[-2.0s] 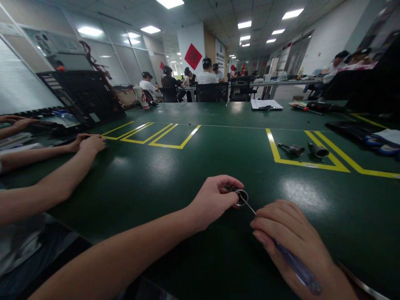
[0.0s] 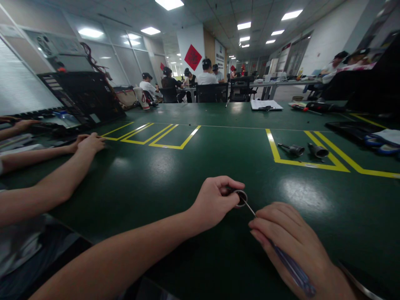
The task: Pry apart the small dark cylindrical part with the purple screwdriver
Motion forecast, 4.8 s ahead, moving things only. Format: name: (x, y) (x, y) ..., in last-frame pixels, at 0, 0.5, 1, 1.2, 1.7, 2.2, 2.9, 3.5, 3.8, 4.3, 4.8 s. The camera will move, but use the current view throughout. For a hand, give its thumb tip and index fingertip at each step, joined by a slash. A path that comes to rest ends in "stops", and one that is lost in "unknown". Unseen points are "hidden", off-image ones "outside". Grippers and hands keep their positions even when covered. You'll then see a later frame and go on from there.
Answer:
small dark cylindrical metal part: (240, 197) (241, 199) (241, 199) (240, 198) (240, 198) (241, 198) (240, 196) (240, 197) (242, 198) (217, 161) (214, 147)
purple-handled screwdriver: (276, 248) (276, 250) (277, 252) (277, 250) (278, 250) (279, 248) (282, 244) (279, 243) (280, 245) (279, 245) (257, 169)
left hand: (242, 197)/(246, 189) (243, 198)/(246, 190) (242, 198)/(247, 190) (242, 198)/(247, 189) (241, 197)/(246, 188) (242, 197)/(246, 190) (242, 195)/(246, 188) (242, 196)/(246, 188) (243, 198)/(248, 189) (223, 169)/(222, 152) (217, 153)/(214, 145)
right hand: (259, 234)/(250, 233) (258, 234)/(249, 233) (261, 235)/(251, 235) (259, 234)/(250, 233) (259, 236)/(249, 233) (261, 234)/(248, 233) (263, 230)/(251, 229) (262, 231)/(251, 230) (262, 232)/(249, 229) (259, 235)/(250, 232) (244, 168)/(245, 170)

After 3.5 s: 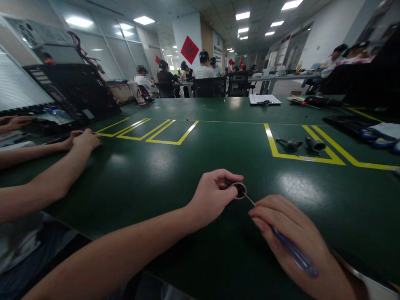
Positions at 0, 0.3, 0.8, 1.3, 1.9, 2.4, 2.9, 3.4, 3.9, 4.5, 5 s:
small dark cylindrical metal part: (239, 191) (240, 191) (215, 155) (212, 141) (224, 166) (227, 171) (225, 168) (223, 164) (225, 168) (222, 163) (221, 160)
purple-handled screwdriver: (277, 234) (278, 236) (277, 237) (256, 162) (256, 173) (255, 169) (251, 171) (248, 164) stops
left hand: (240, 189)/(244, 182) (242, 191)/(246, 183) (221, 164)/(220, 147) (215, 148)/(212, 140) (236, 173)/(228, 170) (238, 175)/(231, 174) (227, 168)/(227, 170) (231, 167)/(227, 168) (229, 169)/(227, 171) (229, 166)/(224, 166) (226, 164)/(223, 163)
right hand: (261, 223)/(250, 222) (261, 224)/(248, 221) (257, 227)/(248, 224) (243, 162)/(243, 163) (249, 167)/(242, 174) (254, 164)/(250, 172) (241, 169)/(236, 176) (250, 158)/(243, 164) (248, 158)/(242, 165) (250, 157)/(247, 160) (252, 158)/(248, 162)

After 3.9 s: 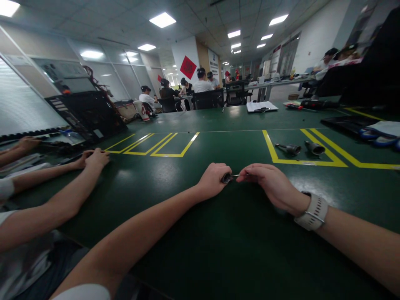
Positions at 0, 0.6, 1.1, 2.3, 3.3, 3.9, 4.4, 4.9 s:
small dark cylindrical metal part: (226, 178) (223, 173) (222, 171) (230, 178) (229, 177) (229, 178) (228, 175) (226, 174)
left hand: (230, 179)/(229, 180) (230, 176)/(226, 176) (227, 174)/(224, 173) (234, 182)/(234, 179) (237, 185)/(234, 178) (236, 185)/(235, 179) (235, 182)/(233, 177) (230, 179)/(230, 175)
right hand: (246, 168)/(241, 175) (247, 167)/(244, 170) (250, 167)/(247, 172) (245, 171)/(241, 181) (250, 166)/(246, 172) (250, 166)/(246, 174) (251, 166)/(248, 170) (253, 166)/(250, 172)

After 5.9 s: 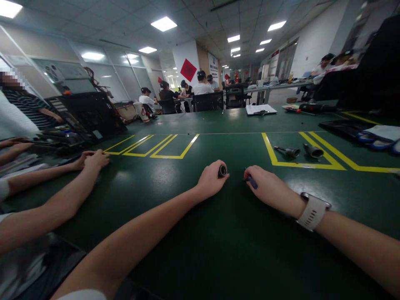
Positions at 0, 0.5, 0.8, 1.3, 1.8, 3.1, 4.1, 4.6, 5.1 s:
small dark cylindrical metal part: (223, 171) (223, 171) (224, 171) (224, 176) (226, 179) (225, 177) (230, 179) stops
purple-handled screwdriver: (251, 179) (240, 181) (250, 174) (248, 183) (251, 178) (250, 175) (253, 171) stops
left hand: (228, 176)/(226, 171) (230, 176)/(226, 167) (231, 177)/(228, 170) (232, 181)/(228, 179) (233, 182)/(230, 181) (230, 180)/(228, 179) (231, 184)/(234, 178) (232, 185)/(239, 178) (242, 190)/(237, 178)
right hand: (251, 183)/(245, 180) (242, 184)/(235, 186) (243, 177)/(242, 177) (240, 185)/(236, 187) (243, 174)/(240, 183) (248, 168)/(247, 175) (245, 171)/(244, 172) stops

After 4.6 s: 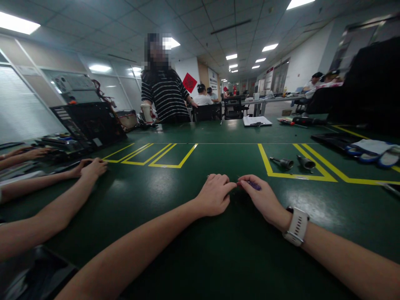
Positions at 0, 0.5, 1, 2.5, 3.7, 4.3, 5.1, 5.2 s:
small dark cylindrical metal part: (226, 192) (228, 191) (223, 182) (220, 177) stops
purple-handled screwdriver: (248, 182) (247, 183) (259, 181) (241, 190) (241, 190) (255, 183) (249, 190) (248, 190)
left hand: (229, 196)/(236, 189) (238, 201)/(234, 189) (225, 189)/(227, 179) (221, 183)/(223, 172) (220, 179)/(223, 174) stops
right hand: (240, 181)/(238, 181) (240, 183)/(237, 183) (249, 173)/(248, 186) (234, 191)/(230, 189) (234, 190)/(230, 189) (248, 177)/(247, 189) (240, 186)/(238, 193) (239, 185)/(238, 193)

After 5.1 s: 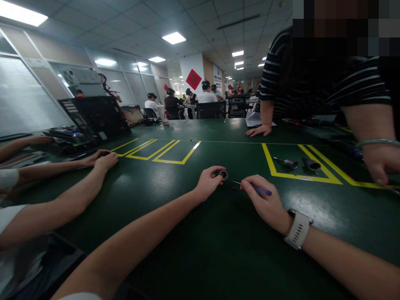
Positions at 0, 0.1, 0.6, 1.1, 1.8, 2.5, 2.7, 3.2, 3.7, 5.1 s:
purple-handled screwdriver: (252, 187) (251, 187) (251, 185) (253, 186) (242, 187) (240, 189) (240, 189) (239, 191) (242, 187) (239, 191)
right hand: (244, 182)/(241, 189) (243, 182)/(241, 190) (245, 178)/(245, 190) (244, 179)/(243, 191) (236, 187)/(230, 184) (234, 190)/(228, 186) (234, 190)/(228, 186) (234, 192)/(226, 187) (234, 190)/(228, 185) (234, 191)/(228, 188)

